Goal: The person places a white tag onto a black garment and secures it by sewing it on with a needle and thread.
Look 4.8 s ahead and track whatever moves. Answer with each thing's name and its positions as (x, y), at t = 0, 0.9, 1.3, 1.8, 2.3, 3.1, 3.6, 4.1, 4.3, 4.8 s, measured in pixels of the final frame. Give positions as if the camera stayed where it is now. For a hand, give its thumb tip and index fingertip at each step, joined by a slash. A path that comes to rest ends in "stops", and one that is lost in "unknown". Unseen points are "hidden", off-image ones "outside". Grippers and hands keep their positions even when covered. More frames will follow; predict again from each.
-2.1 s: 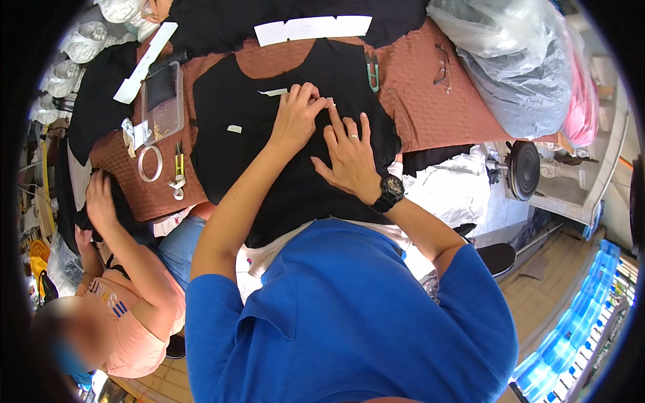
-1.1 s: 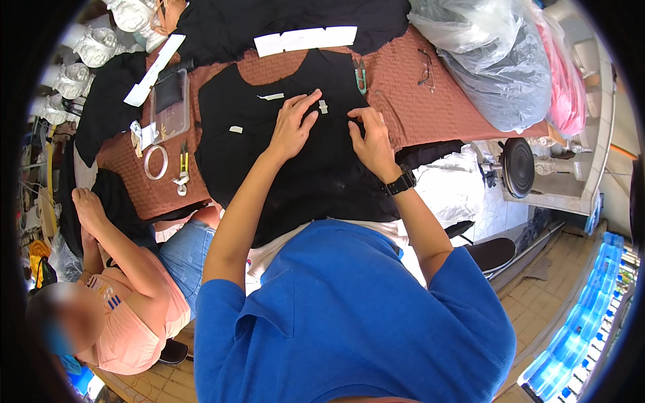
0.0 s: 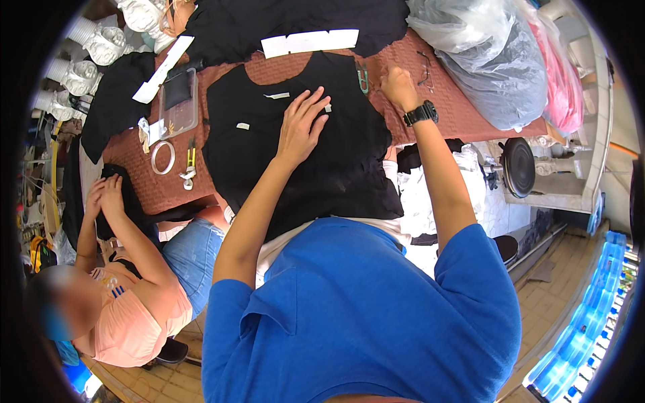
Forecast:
sewing needle with thread: (384, 74) (383, 95) (393, 99) (390, 102) (378, 101) (389, 110) (430, 98) (349, 107) (359, 106) (352, 98)
left hand: (326, 117)/(329, 100) (381, 119)/(381, 111) (384, 127)/(388, 128) (370, 135)/(372, 137) (360, 133)/(362, 135) (356, 148)/(357, 150) (296, 84)/(291, 82) (308, 85)/(304, 87) (315, 90)/(313, 94) (299, 82)/(288, 74)
right hand: (381, 73)/(384, 71) (386, 91)/(378, 97) (399, 96)/(390, 103) (399, 106)/(387, 97) (389, 108)/(382, 101) (386, 112)/(374, 110) (429, 104)/(425, 96) (350, 111)/(353, 110) (360, 111)/(361, 111) (355, 98)/(361, 97)

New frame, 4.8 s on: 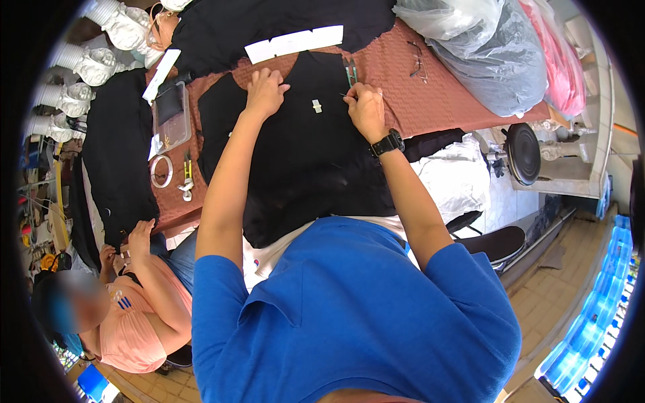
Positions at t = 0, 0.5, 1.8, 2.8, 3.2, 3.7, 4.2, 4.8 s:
black garment: (296, 149) (296, 154) (294, 162) stops
small white tag: (316, 106) (305, 101) (295, 110) (292, 117) stops
sewing needle with thread: (343, 96) (342, 73) hidden hidden hidden hidden hidden (301, 98)
left hand: (288, 85)/(276, 77) (279, 89)/(282, 83) (300, 121)/(293, 81) (293, 120)/(284, 90) stops
right hand: (346, 96)/(351, 94) (340, 75)/(346, 77) (309, 118)/(297, 116) (317, 125)/(307, 116) (319, 125)/(307, 116) (318, 126)/(308, 118) (323, 116)/(315, 107) (311, 97)/(310, 94)

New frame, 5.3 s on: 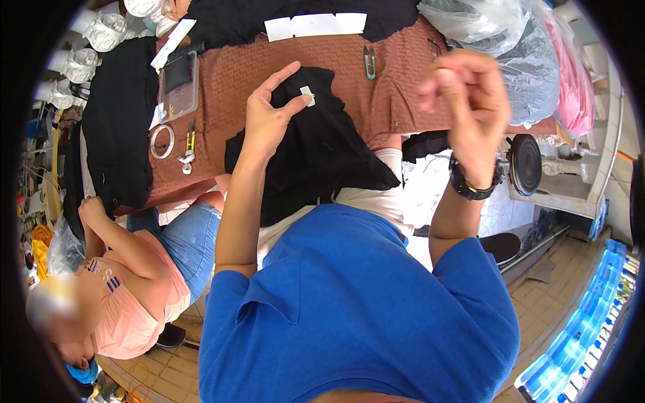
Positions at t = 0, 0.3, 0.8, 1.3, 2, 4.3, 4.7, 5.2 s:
sewing needle with thread: (435, 73) (329, 97) (319, 94) (319, 95) (320, 98) (316, 94) (320, 98) (321, 99)
right hand: (441, 71)/(439, 56) (344, 100)/(337, 96) (332, 100)/(327, 92) (333, 101)/(326, 91) (330, 102)/(326, 97) (333, 100)/(324, 90) (332, 101)/(327, 94) (331, 103)/(327, 97)

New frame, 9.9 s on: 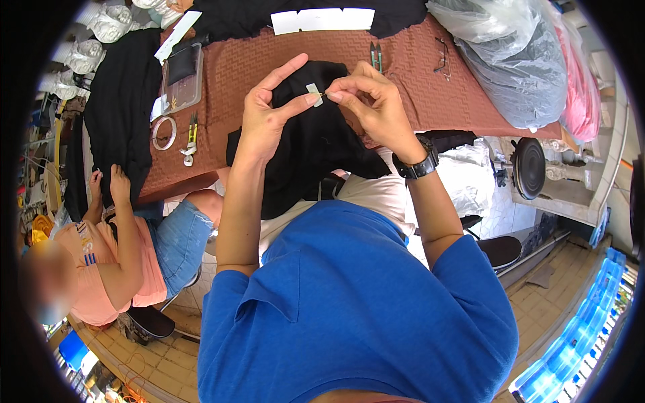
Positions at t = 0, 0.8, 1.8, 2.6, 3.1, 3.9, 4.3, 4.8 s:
sewing needle with thread: (324, 94) (287, 251) (321, 90) (324, 92) (326, 95) (327, 93) (324, 89) (322, 88)
right hand: (334, 96)/(331, 90) (294, 251)/(296, 246) (335, 96)/(331, 89) (336, 95)/(333, 89) (338, 96)/(334, 90) (335, 96)/(332, 87) (330, 93)/(330, 85) (331, 92)/(328, 86)

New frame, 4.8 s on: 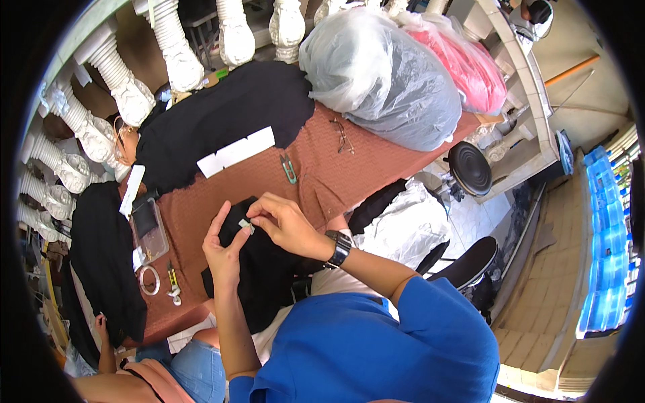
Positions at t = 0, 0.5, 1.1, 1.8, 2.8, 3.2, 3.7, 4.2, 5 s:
sewing needle with thread: (250, 220) (247, 229) (244, 350) (246, 224) (248, 224) (248, 224) stops
right hand: (257, 220)/(253, 216) (255, 226)/(251, 223) (249, 335)/(244, 336) (259, 225)/(251, 220) (261, 223)/(253, 220) (260, 224)/(254, 220) (261, 223)/(255, 220) stops

